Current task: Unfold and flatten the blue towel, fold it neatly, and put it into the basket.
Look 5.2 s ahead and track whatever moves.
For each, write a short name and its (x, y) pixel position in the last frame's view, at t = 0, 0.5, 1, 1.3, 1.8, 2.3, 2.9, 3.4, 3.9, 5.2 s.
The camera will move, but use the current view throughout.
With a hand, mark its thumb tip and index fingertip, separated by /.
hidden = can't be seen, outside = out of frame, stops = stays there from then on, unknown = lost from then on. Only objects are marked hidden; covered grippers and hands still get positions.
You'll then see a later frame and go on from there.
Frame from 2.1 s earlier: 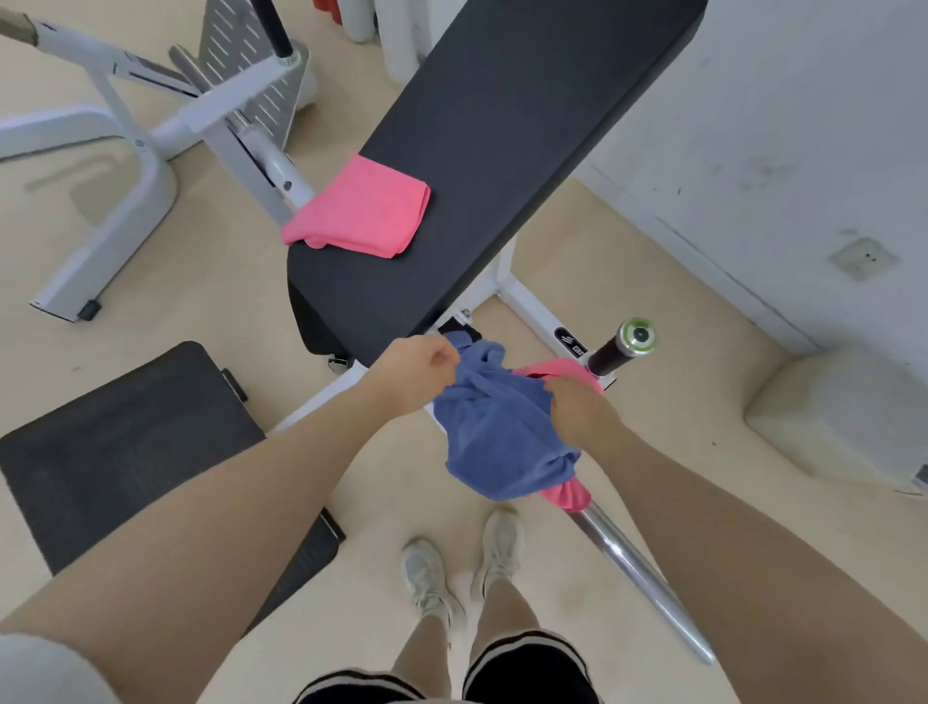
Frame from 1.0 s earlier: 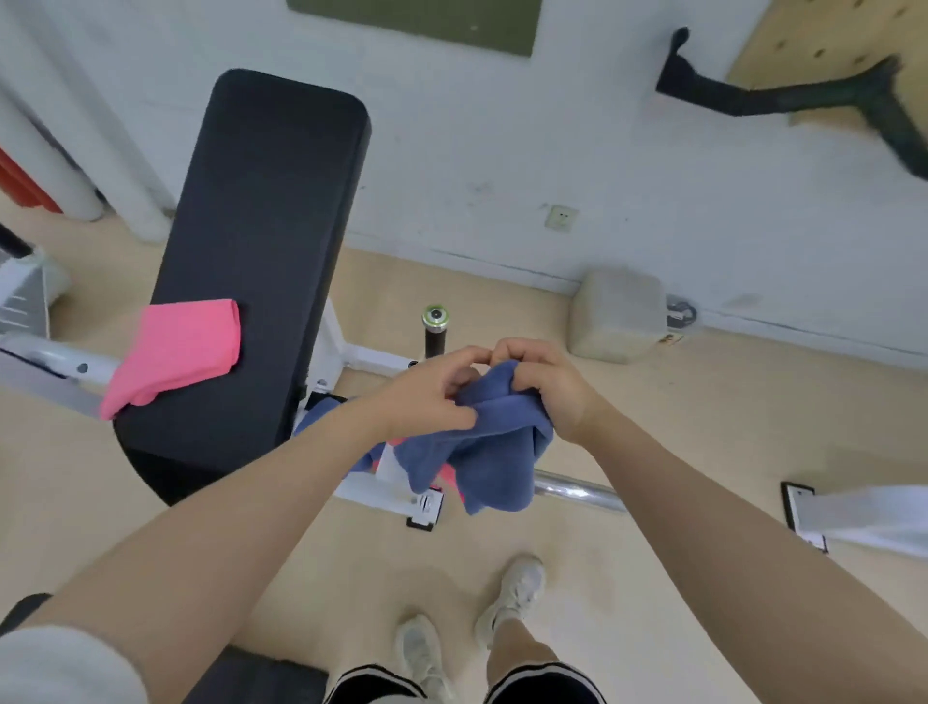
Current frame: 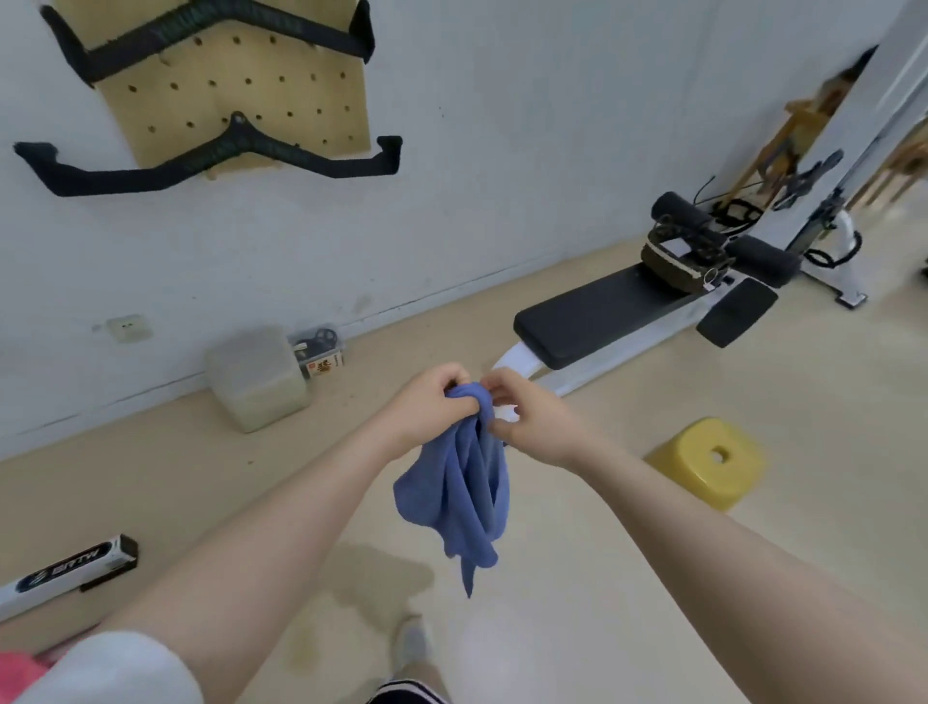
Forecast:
blue towel: (458, 482) (584, 271) (609, 220) (630, 213) (637, 266) (613, 315) (609, 318) (617, 308) (614, 313) (594, 321)
left hand: (473, 401)/(465, 400) (600, 226)/(593, 226) (609, 186)/(607, 196) (621, 189)/(623, 190) (611, 265)/(615, 263) (581, 296)/(576, 288) (626, 314)/(596, 304) (635, 311)/(600, 303) (569, 310)/(558, 305) (616, 303)/(598, 295)
right hand: (490, 418)/(476, 390) (602, 236)/(600, 234) (622, 202)/(624, 201) (646, 201)/(645, 200) (651, 251)/(660, 246) (609, 289)/(614, 289) (640, 304)/(643, 305) (647, 262)/(638, 260) (598, 314)/(583, 302) (652, 290)/(647, 277)

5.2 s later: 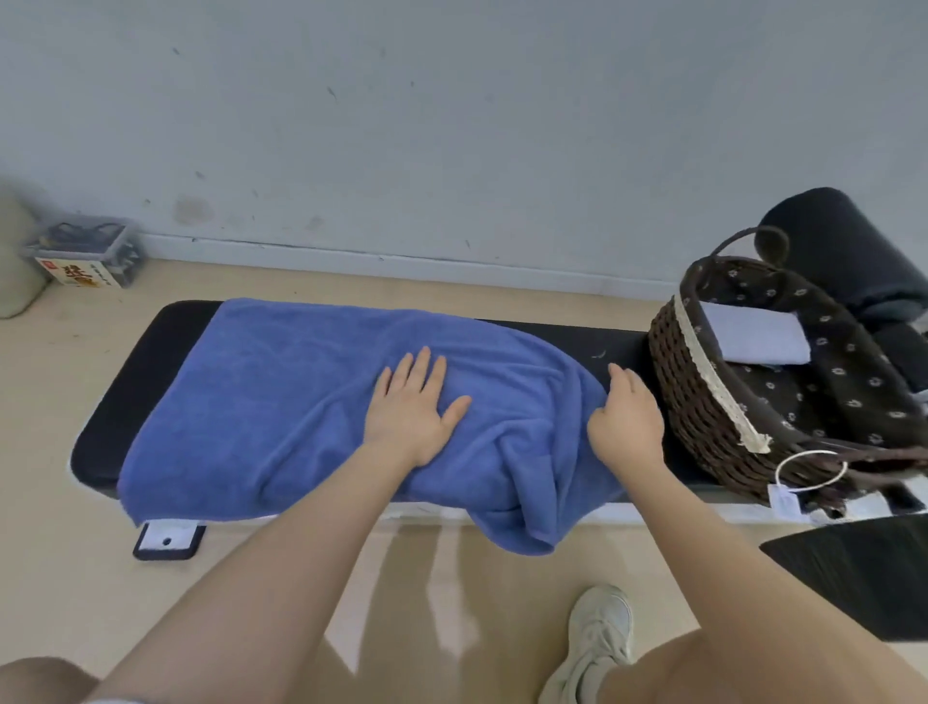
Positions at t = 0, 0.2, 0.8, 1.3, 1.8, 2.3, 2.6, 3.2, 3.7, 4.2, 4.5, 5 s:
blue towel: (370, 414) (381, 412) (396, 405) (402, 413) (413, 428) (403, 424) (391, 430) (443, 422) (497, 432) (463, 436) (423, 432) (369, 421)
left hand: (461, 395)/(437, 353) (431, 388)/(403, 345) (475, 428)/(458, 380) (527, 513)/(502, 426) (456, 499)/(466, 463) (152, 479)/(133, 485) (94, 490)/(104, 506) (373, 421)/(383, 421) (509, 449)/(495, 480) (212, 475)/(234, 468) (108, 528)/(131, 504) (165, 433)/(150, 459)
right hand: (601, 411)/(614, 371) (577, 408)/(582, 402) (562, 361)/(553, 330) (548, 490)/(539, 429) (491, 472)/(507, 471) (367, 465)/(365, 425) (329, 499)/(342, 422) (594, 477)/(596, 464) (622, 495)/(616, 513) (617, 487)/(606, 483) (355, 381)/(326, 349) (288, 294)/(286, 299)

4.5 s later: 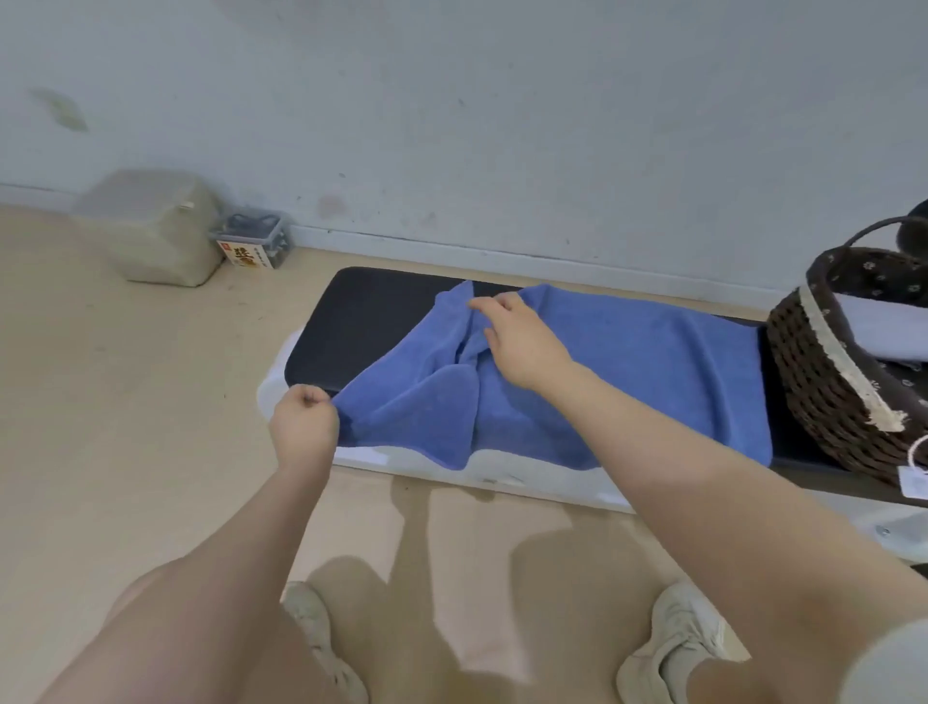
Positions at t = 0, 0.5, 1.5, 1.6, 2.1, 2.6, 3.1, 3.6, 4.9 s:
blue towel: (551, 380) (503, 369) (484, 359) (488, 361) (506, 369) (502, 372) (455, 367) (418, 358) (499, 364)
left hand: (314, 421)/(330, 405) (351, 360)/(338, 378) (450, 370)/(429, 325) (454, 377)/(428, 328) (521, 379)/(505, 334) (603, 449)/(616, 410) (440, 394)/(454, 375) (280, 397)/(266, 393) (493, 350)/(497, 350)
right hand: (498, 332)/(473, 305) (441, 262)/(437, 267) (487, 354)/(504, 317) (537, 370)/(549, 333) (785, 461)/(788, 463) (712, 466)/(706, 468) (512, 359)/(510, 360) (400, 370)/(390, 325) (510, 361)/(495, 357)

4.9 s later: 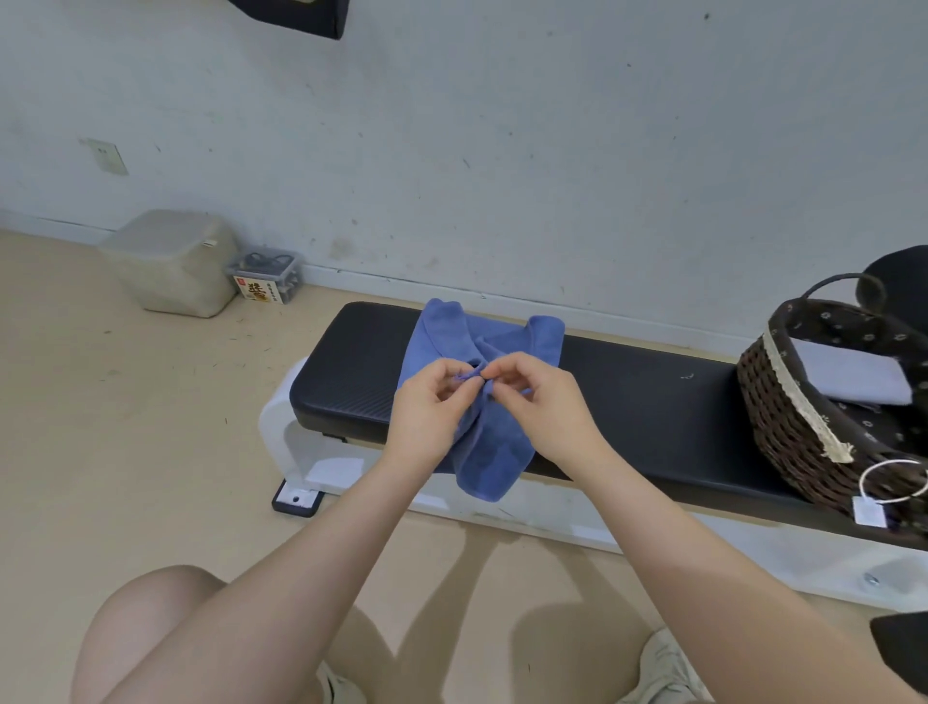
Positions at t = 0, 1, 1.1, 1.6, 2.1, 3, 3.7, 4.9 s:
blue towel: (483, 385) (519, 384) (521, 374) (521, 363) (586, 391) (590, 253) (563, 394) (560, 389)
left hand: (478, 372)/(482, 373) (489, 286)/(512, 281) (464, 260)/(487, 252) (423, 244)/(448, 231) (391, 242)/(407, 250) (442, 216)/(456, 219) (427, 402)/(430, 416) (477, 317)/(470, 335)
right hand: (493, 383)/(479, 378) (532, 389)/(536, 345) (569, 392)/(554, 366) (682, 388)/(656, 383) (875, 255)/(849, 236) (758, 274)/(728, 255) (697, 444)/(695, 456) (672, 369)/(659, 368)

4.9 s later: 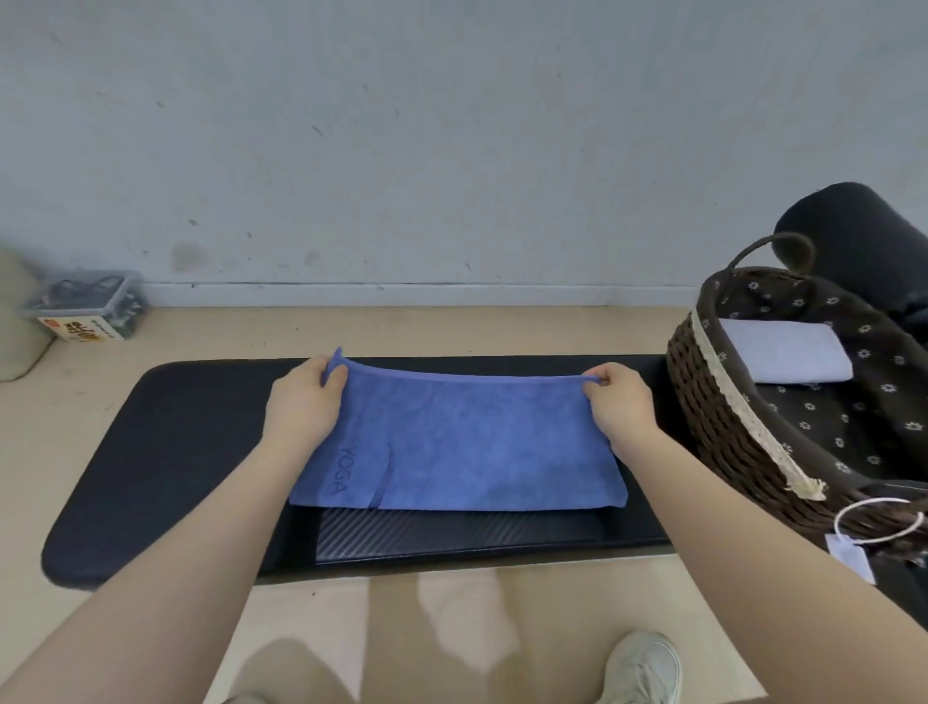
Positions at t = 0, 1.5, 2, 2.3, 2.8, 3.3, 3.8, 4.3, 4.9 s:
blue towel: (464, 438) (453, 445) (478, 451) (448, 459) (419, 450) (408, 459) (435, 458) (456, 460) (465, 445)
left hand: (335, 362)/(328, 393) (419, 453)/(407, 403) (522, 494)/(490, 392) (497, 459)/(471, 384) (373, 435)/(383, 413) (357, 451)/(349, 430) (451, 508)/(415, 409) (425, 453)/(392, 451) (434, 416)/(419, 402)
right hand: (595, 381)/(579, 381) (592, 445)/(599, 457) (609, 438)/(608, 402) (524, 410)/(511, 353) (379, 451)/(371, 423) (441, 458)/(447, 411) (471, 441)/(465, 408) (507, 448)/(474, 376) (508, 420)/(512, 397)

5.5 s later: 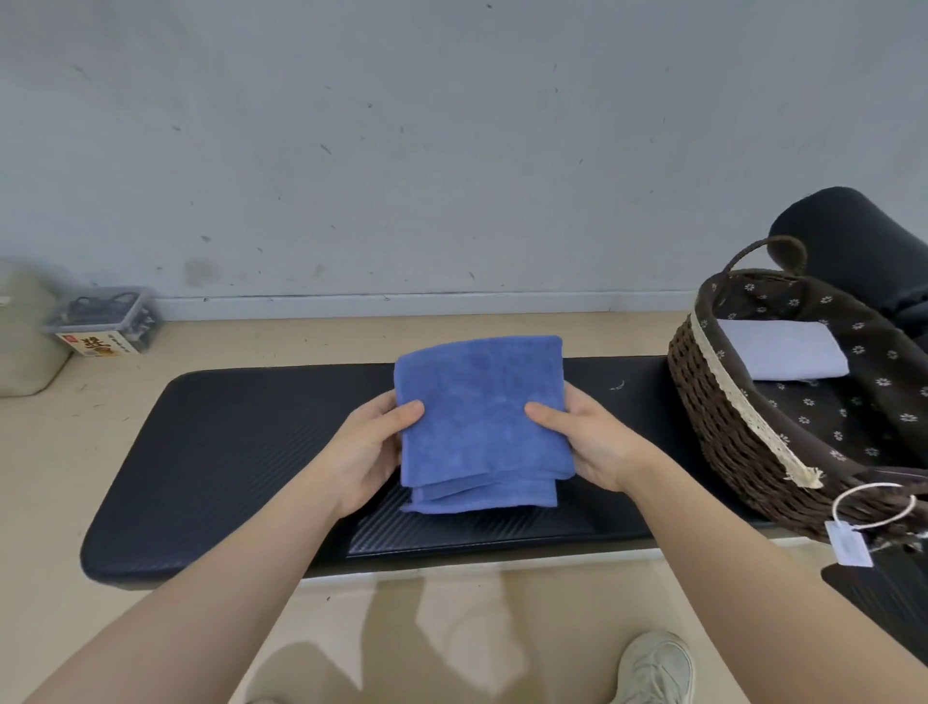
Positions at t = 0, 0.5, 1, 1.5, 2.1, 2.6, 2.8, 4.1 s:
blue towel: (481, 421) (508, 443) (561, 520) (548, 480) (644, 455) (875, 368) (864, 370) (777, 408)
left hand: (433, 396)/(440, 393) (449, 443)/(447, 393) (435, 500)/(458, 554) (521, 493)/(442, 400) (621, 453)/(614, 397) (837, 358)/(789, 297) (858, 382)/(852, 329) (750, 405)/(742, 389)
right hand: (517, 402)/(504, 378) (563, 423)/(543, 385) (659, 492)/(634, 523) (610, 481)/(657, 415) (655, 477)/(663, 432) (916, 354)/(887, 323) (885, 344)/(884, 324) (811, 427)/(763, 382)

